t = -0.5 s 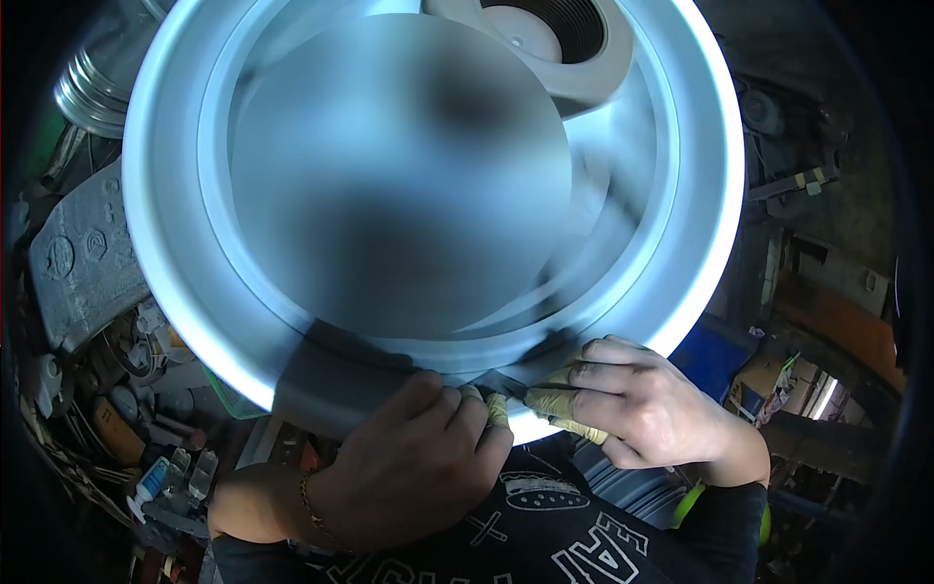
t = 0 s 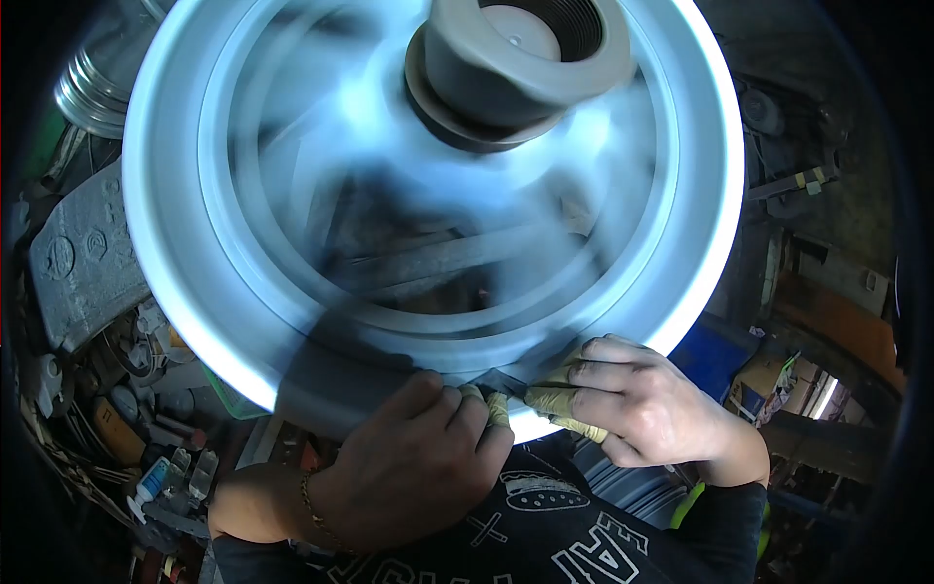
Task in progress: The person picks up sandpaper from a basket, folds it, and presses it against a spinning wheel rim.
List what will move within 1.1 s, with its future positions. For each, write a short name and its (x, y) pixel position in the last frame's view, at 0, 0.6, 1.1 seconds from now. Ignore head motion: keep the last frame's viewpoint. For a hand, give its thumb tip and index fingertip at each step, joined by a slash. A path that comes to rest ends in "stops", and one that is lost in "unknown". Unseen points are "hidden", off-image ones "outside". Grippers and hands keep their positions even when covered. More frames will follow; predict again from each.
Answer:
folded dark sandpaper: (501, 384) (513, 388) (526, 392)
left hand: (472, 453)/(473, 432) (483, 456)/(492, 421) (493, 459)/(507, 415)
right hand: (594, 426)/(548, 396) (606, 435)/(562, 401) (622, 440)/(577, 409)

